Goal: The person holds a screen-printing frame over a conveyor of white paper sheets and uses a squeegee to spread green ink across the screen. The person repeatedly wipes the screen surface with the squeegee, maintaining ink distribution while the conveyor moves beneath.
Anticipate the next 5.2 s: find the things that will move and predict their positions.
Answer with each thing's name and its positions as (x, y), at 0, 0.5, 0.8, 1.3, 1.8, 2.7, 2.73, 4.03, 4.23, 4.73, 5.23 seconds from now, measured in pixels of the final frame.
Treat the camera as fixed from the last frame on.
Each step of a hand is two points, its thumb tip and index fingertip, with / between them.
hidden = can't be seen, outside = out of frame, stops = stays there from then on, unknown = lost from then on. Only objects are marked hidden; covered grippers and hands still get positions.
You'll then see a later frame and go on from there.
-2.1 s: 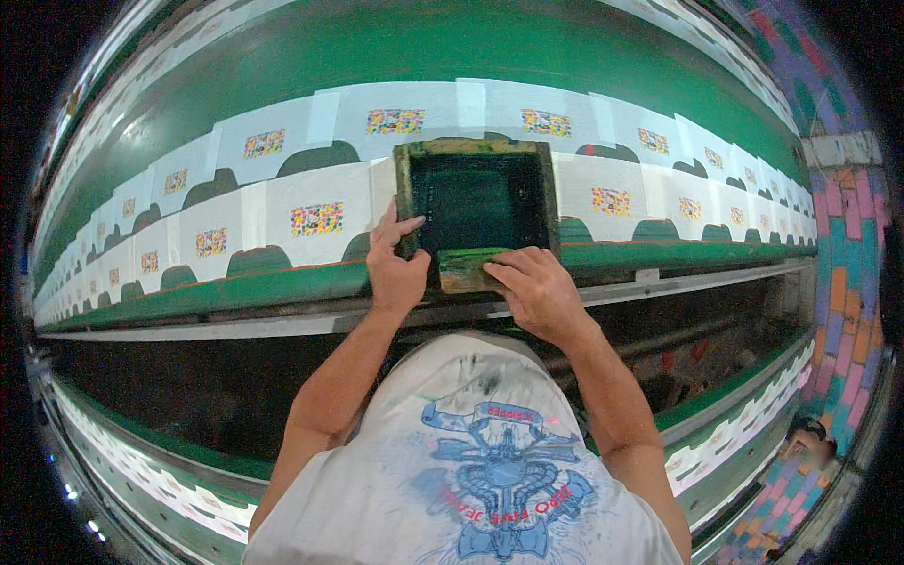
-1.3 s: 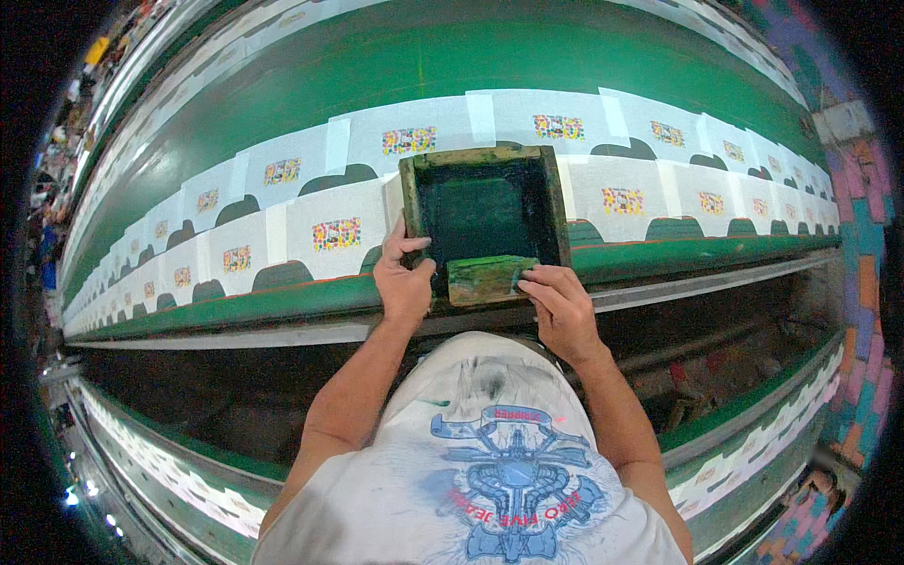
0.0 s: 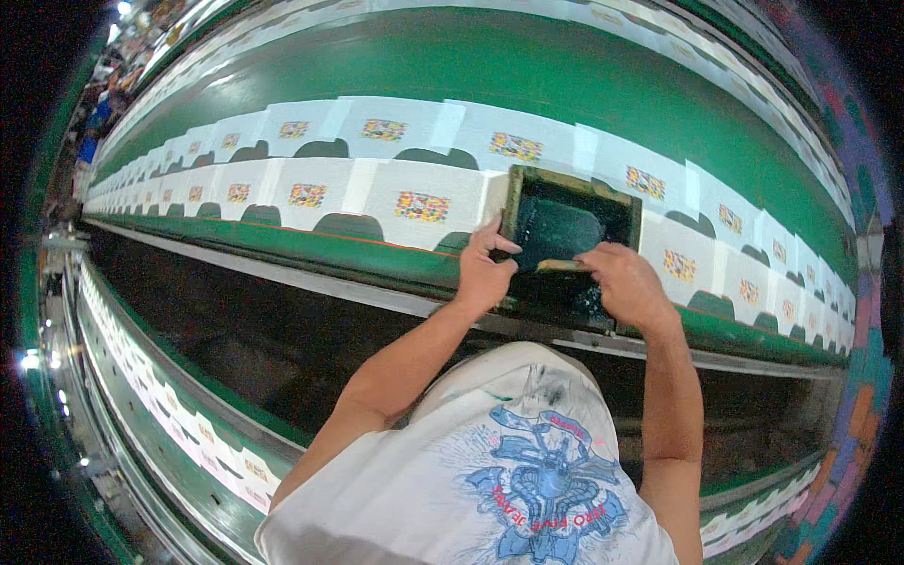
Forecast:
wooden screen-printing frame: (568, 247) (571, 245) (570, 240) (569, 250) (624, 261) (672, 280) (672, 281) (669, 275) (668, 277) (667, 276) (715, 286)
green-stained wooden squeegee: (568, 266) (570, 224) (566, 286) (563, 304) (616, 312) (673, 328) (673, 329) (683, 236) (678, 254) (672, 323) (710, 331)
left hand: (508, 263)/(512, 252) (515, 265)/(519, 258) (516, 264)/(521, 259) (509, 264)/(516, 253) (565, 268)/(573, 259) (610, 286)/(613, 274) (609, 288)/(613, 275) (621, 287)/(626, 284) (621, 290)/(627, 287) (620, 290)/(625, 285) (668, 297)/(675, 294)
right hand: (599, 279)/(582, 259) (602, 249)/(580, 226) (589, 307)/(569, 281) (587, 324)/(594, 298) (662, 333)/(665, 316) (680, 357)/(686, 339) (680, 357)/(683, 339) (702, 255)/(688, 235) (696, 274)/(683, 252) (684, 341)/(676, 321) (715, 350)/(724, 334)

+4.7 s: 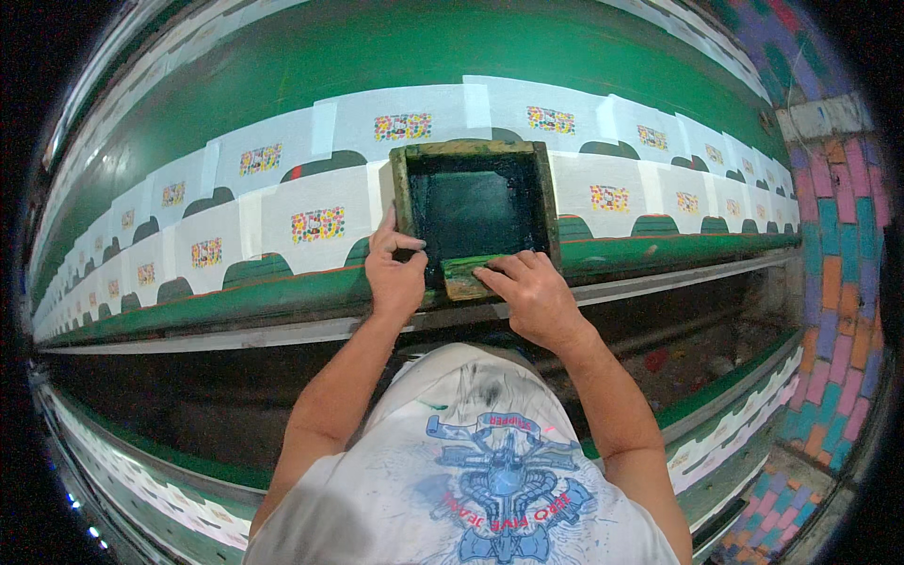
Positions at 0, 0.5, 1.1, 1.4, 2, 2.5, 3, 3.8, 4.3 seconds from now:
wooden screen-printing frame: (475, 218) (541, 208) (603, 208) (605, 209) (584, 209) (597, 212) (599, 216) (647, 207) (680, 212)
green-stained wooden squeegee: (479, 275) (550, 265) (621, 258) (626, 257) (613, 258) (604, 169) (614, 232) (654, 249) (695, 248)
left hand: (418, 254)/(419, 247) (478, 242)/(481, 237) (537, 237)/(538, 227) (536, 236)/(535, 226) (538, 236)/(539, 233) (552, 241)/(554, 235) (556, 240)/(557, 227) (601, 234)/(608, 221) (635, 234)/(639, 224)
right hand: (507, 291)/(483, 271) (571, 286)/(573, 264) (645, 270)/(644, 258) (649, 268)/(648, 259) (636, 265)/(624, 254) (630, 178)/(613, 167) (633, 243)/(619, 225) (674, 263)/(674, 249) (709, 260)/(710, 251)

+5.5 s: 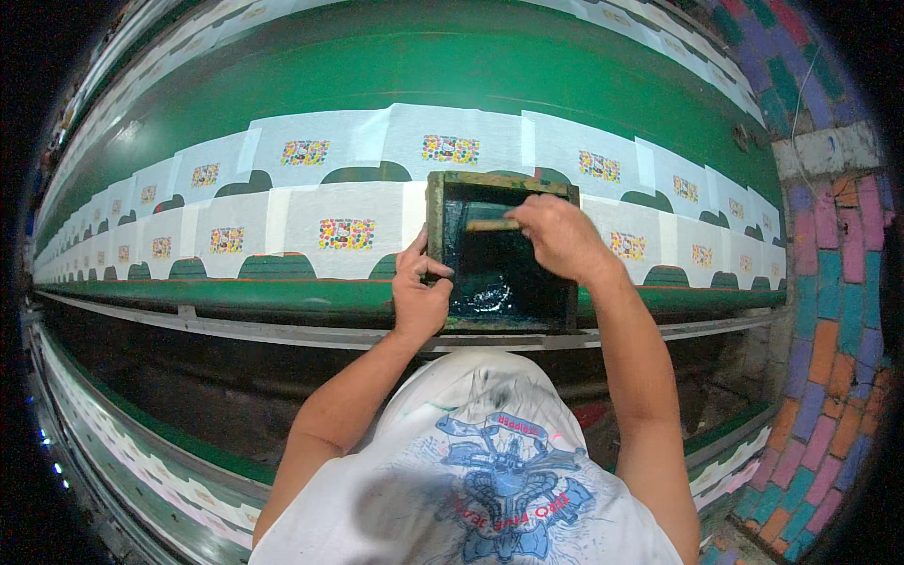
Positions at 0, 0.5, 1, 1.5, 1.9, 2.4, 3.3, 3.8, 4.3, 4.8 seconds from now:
wooden screen-printing frame: (501, 251) (502, 253) (500, 252) (583, 255) (620, 258) (623, 258) (620, 260) (619, 260) (639, 260) (694, 266)
green-stained wooden squeegee: (499, 222) (498, 252) (499, 305) (584, 306) (627, 306) (634, 300) (624, 227) (625, 296) (641, 308) (699, 306)
left hand: (443, 281)/(446, 277) (445, 284)/(448, 279) (439, 282)/(443, 275) (520, 281)/(525, 274) (555, 282)/(561, 276) (557, 283)/(561, 279) (572, 285)/(576, 282) (573, 287)/(577, 283) (588, 286)/(593, 282) (651, 285)/(658, 280)
right hand: (532, 230)/(516, 219) (533, 265)/(507, 244) (522, 323)/(508, 302) (609, 323)/(607, 307) (647, 322)/(646, 310) (655, 318)/(650, 306) (650, 239)/(632, 220) (647, 313)/(632, 290) (657, 325)/(659, 309) (707, 320)/(709, 309)

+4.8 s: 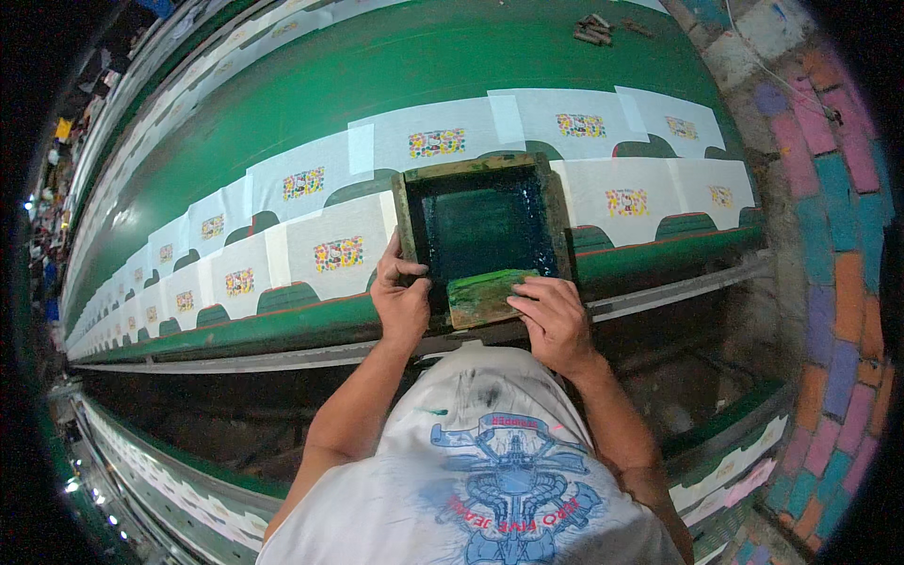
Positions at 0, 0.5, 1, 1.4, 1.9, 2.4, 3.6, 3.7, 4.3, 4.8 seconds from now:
wooden screen-printing frame: (482, 240) (491, 238) (494, 240) (495, 238) (494, 241) (494, 234) (629, 220) (620, 221) (631, 218) (633, 212)
green-stained wooden squeegee: (492, 298) (498, 292) (502, 284) (482, 186) (493, 267) (502, 290) (645, 267) (644, 269) (626, 171) (643, 244)
left hand: (423, 282)/(419, 275) (431, 281)/(425, 276) (442, 278)/(440, 273) (443, 280)/(443, 275) (444, 283)/(443, 278) (437, 280)/(436, 276) (570, 259)/(570, 251) (572, 259)/(572, 251) (583, 248)/(587, 238) (590, 250)/(584, 222)
right hand: (525, 315)/(512, 299) (543, 307)/(524, 293) (533, 281)/(514, 270) (518, 190)/(492, 182) (528, 278)/(497, 257) (540, 307)/(525, 286) (671, 282)/(661, 267) (664, 282)/(652, 265) (655, 179)/(633, 165) (666, 254)/(643, 237)

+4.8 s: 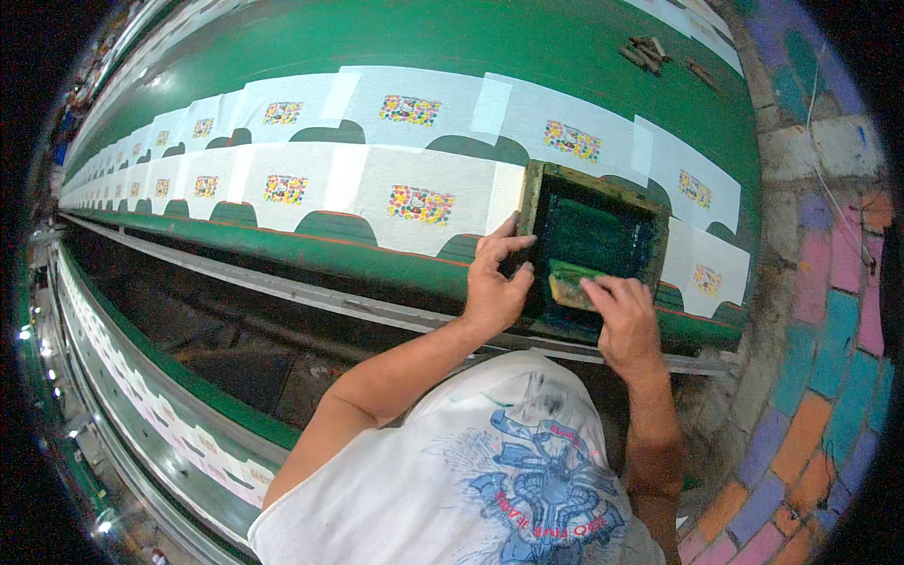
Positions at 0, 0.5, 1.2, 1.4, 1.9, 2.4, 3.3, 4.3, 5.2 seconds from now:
wooden screen-printing frame: (590, 251) (586, 254) (697, 291) (698, 291) (701, 294) (696, 293) (696, 292) (768, 366) (791, 277)
green-stained wooden squeegee: (585, 288) (574, 315) (691, 340) (694, 339) (701, 338) (705, 304) (693, 331) (744, 403) (784, 317)
left hand: (527, 271)/(531, 240) (510, 275)/(521, 258) (645, 301)/(653, 294) (642, 300)/(649, 293) (644, 305)/(650, 301) (650, 306)/(657, 302) (653, 306)/(661, 302) (749, 375)/(754, 372) (769, 296)/(773, 290)
right hand: (606, 310)/(588, 281) (595, 340)/(590, 316) (702, 357)/(705, 346) (708, 356)/(710, 347) (713, 356)/(714, 343) (724, 311)/(718, 301) (708, 347)/(700, 324) (777, 397)/(768, 379) (813, 287)/(804, 283)

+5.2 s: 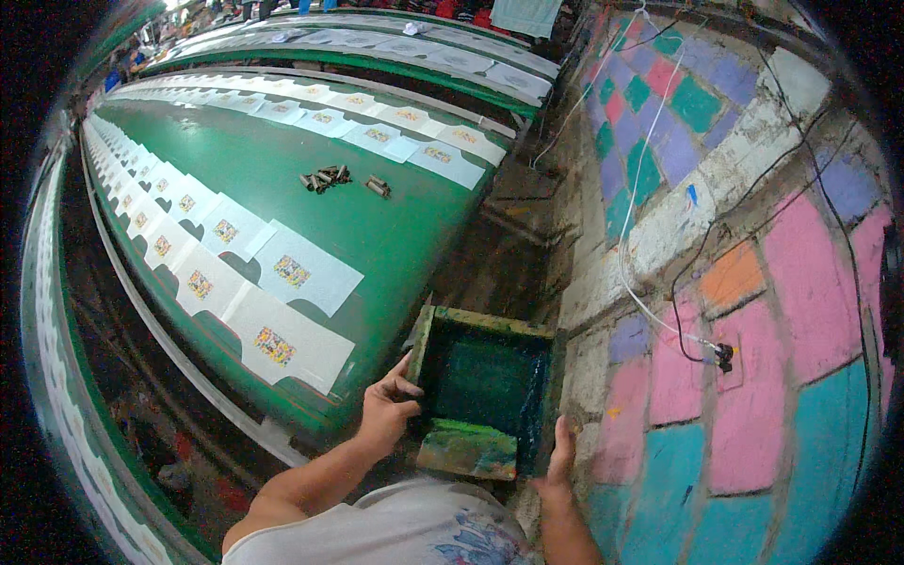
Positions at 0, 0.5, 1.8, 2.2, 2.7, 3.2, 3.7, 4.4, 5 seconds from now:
wooden screen-printing frame: (480, 393) (453, 300) (505, 144) (513, 118) (489, 119) (473, 107) (517, 139) (466, 142) (467, 144)
green-stained wooden squeegee: (469, 449) (474, 348) (523, 165) (535, 134) (513, 128) (499, 110) (525, 129) (474, 130) (475, 131)
left hand: (417, 408)/(413, 397) (413, 345)/(401, 335) (473, 138)/(476, 142) (492, 126)/(494, 128) (488, 126)/(488, 128) (490, 120)/(478, 120) (549, 151)/(553, 161) (493, 152)/(492, 152) (495, 153)/(495, 152)
right hand: (563, 415)/(546, 413) (520, 283)/(506, 293) (542, 149)/(536, 156) (536, 106)/(530, 116) (504, 108)/(499, 115) (472, 88)/(468, 99) (492, 114)/(485, 128) (445, 116)/(435, 125) (444, 119)/(435, 125)

